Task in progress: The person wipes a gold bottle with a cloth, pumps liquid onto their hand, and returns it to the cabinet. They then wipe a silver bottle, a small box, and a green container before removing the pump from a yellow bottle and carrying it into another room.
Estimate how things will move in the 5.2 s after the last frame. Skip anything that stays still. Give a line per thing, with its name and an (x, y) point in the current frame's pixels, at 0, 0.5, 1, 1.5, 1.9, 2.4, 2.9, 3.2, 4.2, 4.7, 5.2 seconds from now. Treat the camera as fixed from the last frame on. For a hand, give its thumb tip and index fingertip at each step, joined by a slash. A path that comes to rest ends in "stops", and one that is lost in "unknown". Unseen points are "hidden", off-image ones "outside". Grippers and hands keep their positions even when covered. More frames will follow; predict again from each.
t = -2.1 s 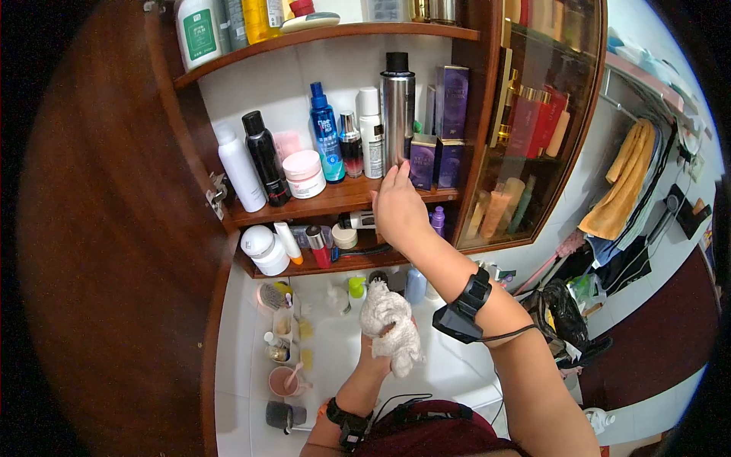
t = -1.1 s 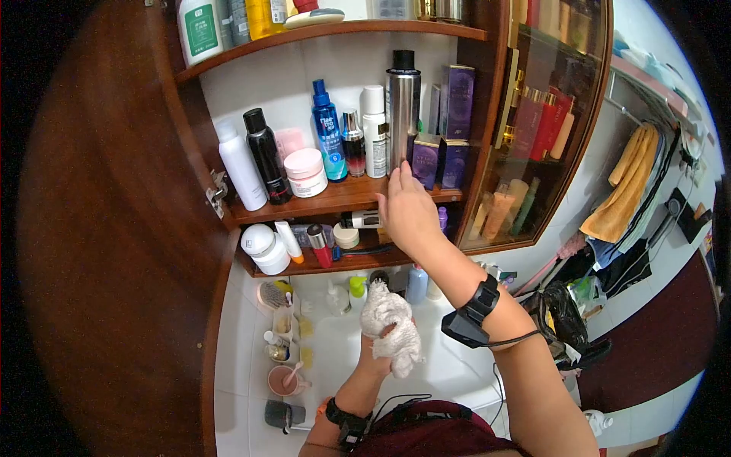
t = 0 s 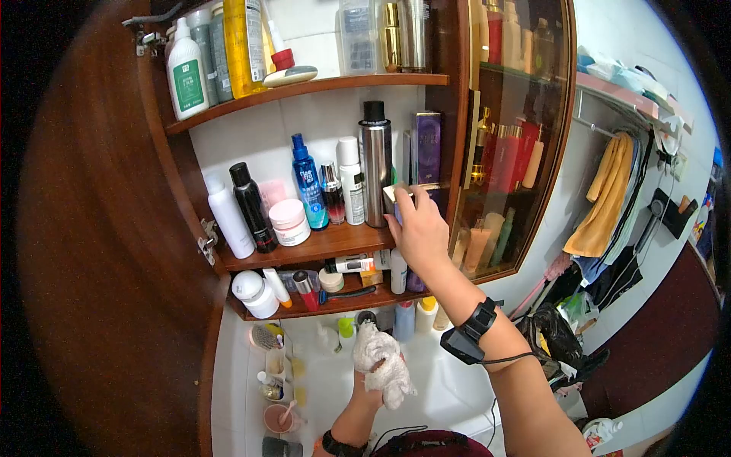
small purple box: (395, 201) (409, 102) (352, 37) (342, 41) (342, 36) (348, 35) (348, 43) (345, 41) (355, 28) stops
left hand: (385, 360)/(384, 344) (385, 358)/(382, 342) (376, 355)/(381, 347) (367, 353)/(376, 345) (354, 351)/(374, 346) (354, 352)/(376, 345) (377, 355)/(374, 342) (378, 359)/(376, 344) stops
right hand: (394, 218)/(402, 191) (420, 99)/(444, 76) (358, 12)/(374, 8) (336, 20)/(341, 26) (336, 11)/(345, 14) (335, 24)/(366, 1) (343, 48)/(365, 20) (352, 55)/(363, 28) (279, 66)/(285, 57) (282, 80)/(288, 70) (300, 76)/(293, 57)

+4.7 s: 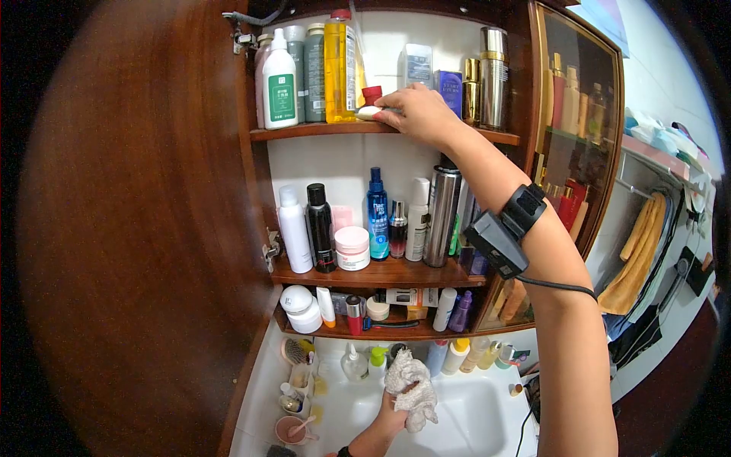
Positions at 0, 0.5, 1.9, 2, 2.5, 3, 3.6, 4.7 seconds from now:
white cloth: (411, 387) (412, 390) (416, 389) (417, 389) (415, 391) (415, 391) (388, 211) (388, 230)
green and white oval container: (375, 112) (385, 112) (392, 103) (391, 101) (390, 107) (398, 98) (409, 100) (400, 148)
left hand: (421, 388)/(418, 373) (420, 387)/(417, 374) (426, 390)/(421, 372) (426, 390)/(422, 371) (423, 389)/(420, 375) (420, 383)/(420, 371) (400, 207)/(370, 161) (401, 234)/(381, 177)
right hand: (378, 117)/(381, 107) (393, 116)/(388, 96) (398, 104)/(403, 94) (396, 97)/(402, 86) (399, 112)/(400, 94) (406, 96)/(412, 86) (428, 122)/(431, 102) (414, 186)/(433, 173)

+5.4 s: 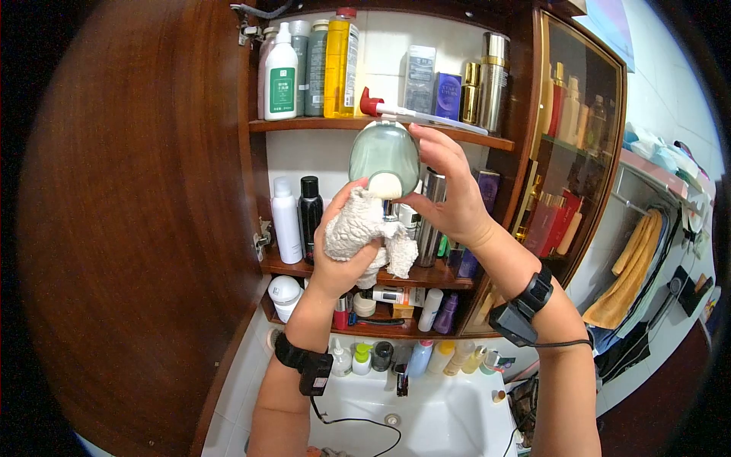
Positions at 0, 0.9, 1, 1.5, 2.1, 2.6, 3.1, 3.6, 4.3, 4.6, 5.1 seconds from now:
white cloth: (365, 232) (353, 240) (351, 241) (353, 243) (349, 255) (355, 255) (356, 259) (348, 260) (347, 246) (365, 195) (393, 162)
green and white oval container: (385, 160) (365, 166) (364, 169) (368, 172) (373, 189) (379, 191) (380, 194) (370, 196) (371, 182) (382, 129) (379, 101)
red pump with white tube: (375, 106) (373, 106) (373, 107) (388, 105) (393, 104) (390, 109) (412, 15) (423, 2) (390, 6) (422, 39) (407, 56)
left hand: (378, 238)/(361, 182) (364, 243)/(339, 187) (360, 246)/(338, 188) (363, 245)/(338, 192) (361, 257)/(339, 207) (363, 262)/(345, 207) (365, 263)/(344, 209) (357, 262)/(333, 212) (353, 248)/(331, 197) (377, 191)/(353, 142) (405, 155)/(371, 115)
right hand: (403, 197)/(421, 142) (437, 110)/(432, 108) (439, 109)/(435, 107) (436, 71)/(434, 68) (390, 75)/(388, 72) (389, 114)/(394, 102) (407, 11)/(406, 11) outside (386, 19)/(391, 15) (419, 65)/(425, 77) (395, 87)/(408, 91)

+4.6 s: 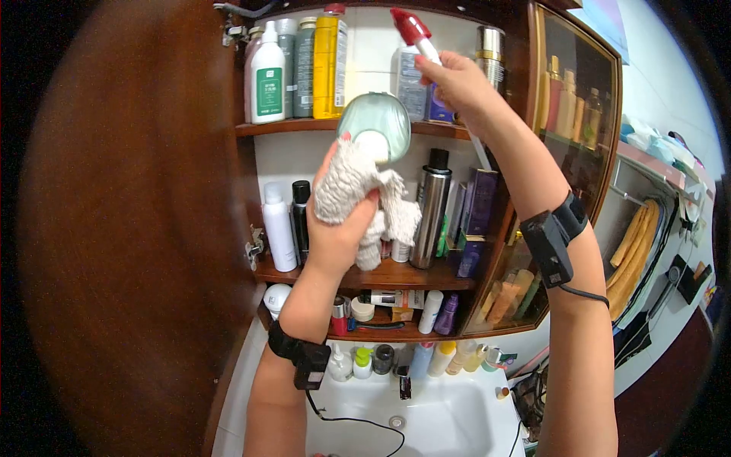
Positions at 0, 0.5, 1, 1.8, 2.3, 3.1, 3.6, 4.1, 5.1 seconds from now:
white cloth: (361, 200) (389, 163) (358, 210) (337, 250) (359, 278) (430, 416) (453, 455) (495, 452) outside
green and white oval container: (375, 128) (370, 100) (370, 108) (370, 108) (370, 108) (370, 108) hidden hidden hidden
red pump with white tube: (416, 33) (411, 50) (381, 60) (346, 16) (357, 10) (519, 267) (527, 331) (513, 378) outside
yellow shower oil bottle: hidden hidden hidden (333, 66) (338, 65) (427, 294) (464, 370) (502, 371) (495, 435)
red screw cap: hidden hidden hidden (335, 8) (351, 6) (459, 201) (509, 315) (541, 323) (542, 386)
left hand: (373, 195)/(346, 144) (401, 155)/(364, 114) (353, 191)/(346, 173) (333, 242)/(327, 217) (345, 225)/(355, 225) (425, 375)/(421, 322) (456, 424)/(452, 388) (500, 423)/(494, 397) outside/(478, 453)
right hand: (413, 60)/(419, 73) (388, 84)/(401, 88) (384, 83)/(405, 83) (316, 60)/(362, 50) (334, 55)/(372, 44) (456, 317)/(487, 305) (525, 341)/(503, 346) (501, 389)/(490, 384) (531, 382)/(539, 364)

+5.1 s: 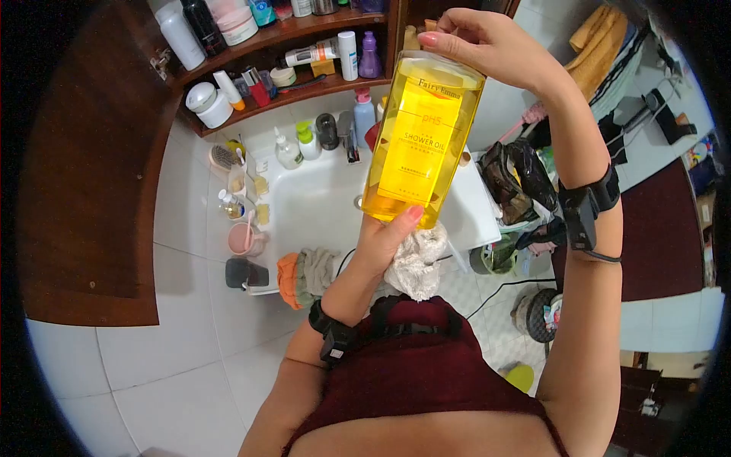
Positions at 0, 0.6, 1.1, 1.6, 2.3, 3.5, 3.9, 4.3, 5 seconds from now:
white cloth: (417, 262) (397, 313) (408, 303) (421, 299) (398, 304) (380, 318) (376, 324) (379, 326) (384, 328)
yellow shower oil bottle: (420, 139) (419, 191) (427, 179) (438, 175) (424, 193) (408, 259) (403, 265) (407, 261) (414, 254)
red screw cap: (445, 43) hidden hidden hidden (468, 88) (466, 250) (482, 246) hidden hidden
white round seal liner: hidden hidden hidden hidden hidden hidden (439, 239) (453, 280) (462, 248)
left hand: (417, 208)/(411, 176) (405, 262)/(406, 222) (416, 250)/(415, 209) (428, 248)/(424, 208) (407, 260)/(403, 212) (384, 298)/(400, 247) (382, 306)/(398, 253) unknown
right hand: (430, 43)/(446, 39) (433, 74)/(454, 85) (442, 61)/(465, 71) (453, 56)/(462, 60) (432, 88)/(462, 91) (469, 284)/(439, 229) (485, 280)/(458, 235) (477, 292)/(453, 267) (491, 265)/(478, 251)

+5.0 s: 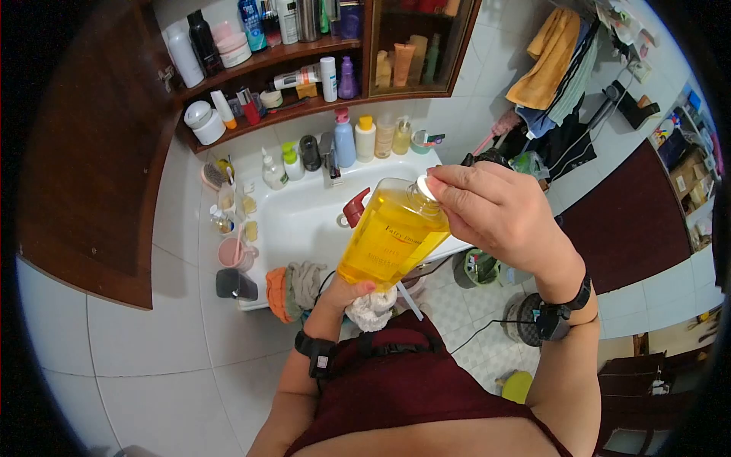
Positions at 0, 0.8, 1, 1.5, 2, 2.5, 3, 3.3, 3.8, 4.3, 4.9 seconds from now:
white cloth: (372, 308) (382, 303) (382, 302) (374, 296) (359, 293) (365, 296) (369, 303) (365, 307) (377, 305) (382, 303) (365, 313)
red pump with white tube: (355, 209) (355, 209) (355, 209) (355, 209) (355, 209) (355, 209) (355, 209) (355, 209) (355, 209) (438, 268) (575, 70)
yellow shower oil bottle: (394, 235) (401, 222) (404, 223) (396, 217) (387, 218) (389, 222) (391, 257) (355, 247) (368, 245) (396, 237) (388, 246)
white round seal liner: (428, 187) (444, 163) (447, 167) (432, 158) (423, 155) (427, 153) hidden hidden hidden hidden hidden
left hand: (373, 286)/(379, 243) (388, 275)/(387, 241) (387, 276)/(387, 241) (379, 269)/(379, 237) (369, 269)/(365, 233) (371, 273)/(369, 240) (371, 283)/(376, 246) (354, 284)/(360, 263) (361, 275)/(369, 263) (380, 274)/(381, 240) (363, 293)/(371, 256)
right hand: (456, 205)/(440, 183) (463, 178)/(465, 168) (463, 174)/(465, 165) (456, 177)/(452, 161) (455, 182)/(424, 146) (435, 160)/(422, 147) (450, 196)/(452, 207) (453, 225)/(462, 229) (462, 220)/(473, 220) (398, 209)/(375, 213) (596, 90)/(566, 68)

